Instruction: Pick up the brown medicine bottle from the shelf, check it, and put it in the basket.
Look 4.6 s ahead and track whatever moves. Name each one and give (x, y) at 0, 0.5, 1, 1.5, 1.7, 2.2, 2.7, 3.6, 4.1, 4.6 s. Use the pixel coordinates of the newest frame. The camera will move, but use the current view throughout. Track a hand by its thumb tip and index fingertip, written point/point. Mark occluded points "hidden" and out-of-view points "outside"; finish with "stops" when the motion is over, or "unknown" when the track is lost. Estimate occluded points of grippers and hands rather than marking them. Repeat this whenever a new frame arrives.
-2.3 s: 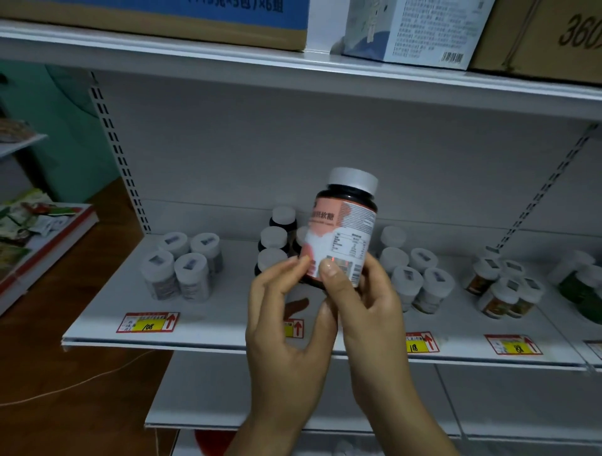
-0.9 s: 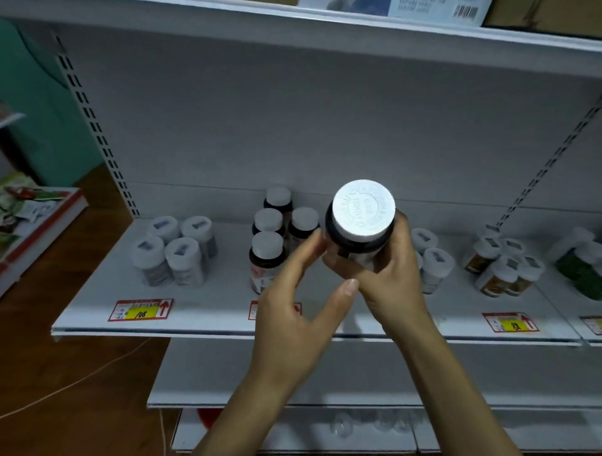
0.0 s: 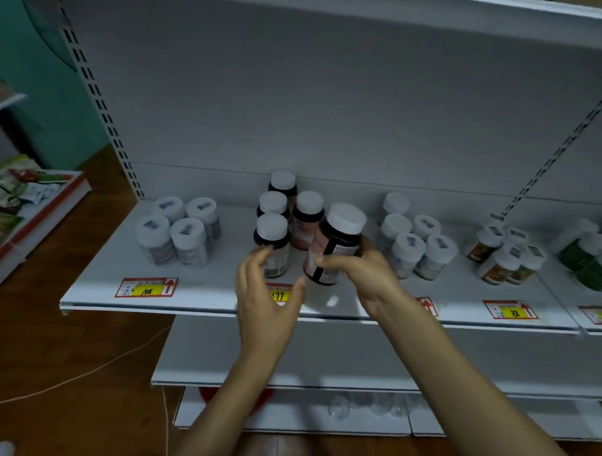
brown medicine bottle with pink label: (334, 244) (315, 245) hidden hidden hidden hidden (307, 237) stops
brown medicine bottle with pink label: (272, 244) (267, 236) (224, 160) (233, 181) (255, 173) (285, 171) (332, 153) (263, 195) (265, 213) (269, 242)
left hand: (304, 279)/(275, 246) (292, 249)/(263, 229) (248, 183)/(262, 173) (235, 180)/(280, 181) (235, 180)/(292, 181) (303, 202)/(283, 167) (288, 172)/(320, 180) (296, 208)/(267, 195) (284, 227)/(271, 211) (285, 261)/(259, 247)
right hand: (314, 261)/(331, 235) (293, 258)/(333, 230) (262, 244)/(281, 204) (277, 241)/(281, 221) (325, 217)/(262, 224) (288, 238)/(317, 184) (355, 206)/(309, 191) (259, 248)/(296, 190) (272, 251)/(281, 223) (316, 220)/(317, 206)

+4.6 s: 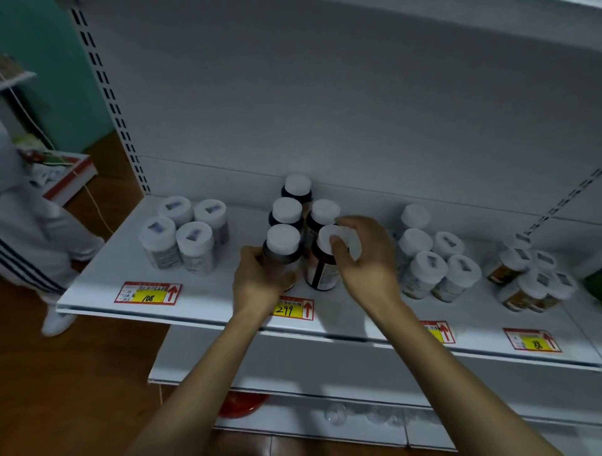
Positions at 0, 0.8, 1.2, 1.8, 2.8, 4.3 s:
brown medicine bottle with pink label: (281, 255) (275, 281) stops
brown medicine bottle with pink label: (322, 218) (352, 177) (332, 187) (286, 197) (339, 195) (336, 198)
left hand: (297, 274)/(269, 257) (327, 224)/(278, 174) (342, 223)/(337, 211) (317, 226)/(298, 215) (289, 217)/(353, 245) (331, 253)/(291, 217)
right hand: (334, 236)/(336, 219) (339, 165)/(353, 136) (361, 114)/(350, 111) (311, 204)/(310, 182) (354, 220)/(315, 192) (340, 231)/(327, 184)

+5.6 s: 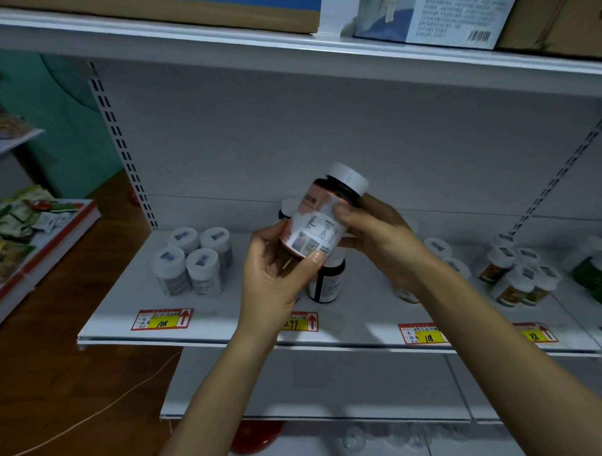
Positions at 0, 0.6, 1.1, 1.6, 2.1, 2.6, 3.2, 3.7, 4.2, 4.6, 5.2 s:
brown medicine bottle with pink label: (325, 214) (330, 221) (316, 236) stops
brown medicine bottle with pink label: (283, 235) (283, 235) (283, 235) (283, 233) (257, 205) (269, 226) (289, 235) (303, 234) (331, 254) (323, 234) (358, 235)
left hand: (319, 257)/(293, 226) (316, 295)/(296, 257) (305, 304)/(294, 254) (303, 278)/(291, 245) (281, 241)/(238, 207) (249, 244)/(279, 239) (263, 242)/(327, 256) (288, 254)/(297, 237) (286, 271)/(342, 292) (333, 275)/(306, 256) (356, 316)/(326, 261)
right hand: (327, 212)/(321, 195) (322, 225)/(333, 212) (326, 222)/(328, 241) (273, 232)/(287, 214) (276, 182)/(277, 170) (308, 197)/(289, 165) (310, 209)/(314, 169) (321, 223)/(320, 179) (347, 238)/(326, 201) (348, 246)/(336, 212) (324, 234)/(334, 214)

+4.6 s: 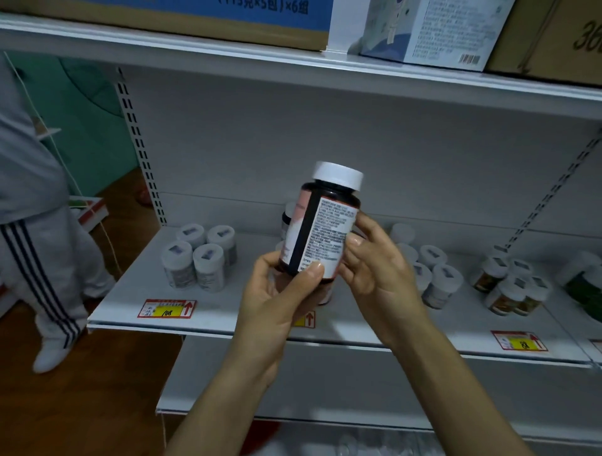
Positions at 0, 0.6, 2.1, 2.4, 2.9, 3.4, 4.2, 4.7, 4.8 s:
brown medicine bottle with pink label: (322, 224) (352, 226) (326, 235) (320, 237) (294, 184) (287, 229) stops
brown medicine bottle with pink label: (290, 216) (290, 216) (290, 216) (290, 216) (290, 216) (290, 216) (289, 199) (314, 180) (322, 205)
left hand: (329, 264)/(306, 249) (348, 302)/(324, 251) (255, 250)/(280, 239) (286, 266)/(294, 245) (299, 253)/(286, 228) (299, 274)/(293, 264) (301, 275)/(294, 265) (272, 202)/(290, 201) (308, 226)/(317, 215)
right hand: (344, 240)/(336, 211) (323, 227)/(333, 213) (299, 269)/(338, 216) (320, 242)/(323, 230) (302, 170)/(317, 149) (273, 230)/(291, 213) (285, 201)/(302, 193) (327, 148)/(330, 152) (326, 164)/(331, 171)

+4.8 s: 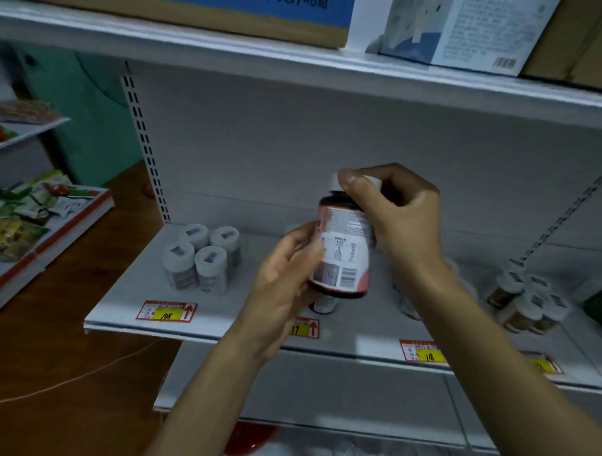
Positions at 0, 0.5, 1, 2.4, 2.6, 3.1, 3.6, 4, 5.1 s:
brown medicine bottle with pink label: (344, 236) hidden (333, 318) (350, 242) (462, 250) hidden hidden hidden hidden
left hand: (319, 240)/(328, 226) (310, 242)/(346, 248) (304, 258)/(355, 272) (311, 252)/(322, 240) (394, 256)/(383, 238) outside unknown
right hand: (342, 174)/(346, 180) (337, 237)/(318, 209) (359, 228)/(318, 238) (330, 265)/(365, 239) (377, 276)/(423, 244) outside unknown

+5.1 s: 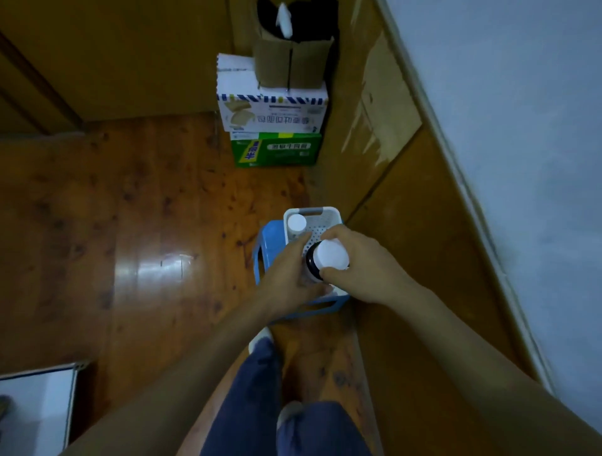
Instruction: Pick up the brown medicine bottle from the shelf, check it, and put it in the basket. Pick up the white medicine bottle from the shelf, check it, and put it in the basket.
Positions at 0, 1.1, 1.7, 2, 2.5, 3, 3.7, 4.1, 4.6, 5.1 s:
brown medicine bottle with pink label: (325, 260) (318, 221) (326, 312) outside hidden hidden hidden hidden hidden hidden
left hand: (334, 283)/(326, 234) (307, 266)/(286, 245) (173, 274)/(73, 216) unknown
right hand: (320, 265)/(321, 234) (317, 211)/(324, 192) (203, 223)/(183, 145) unknown

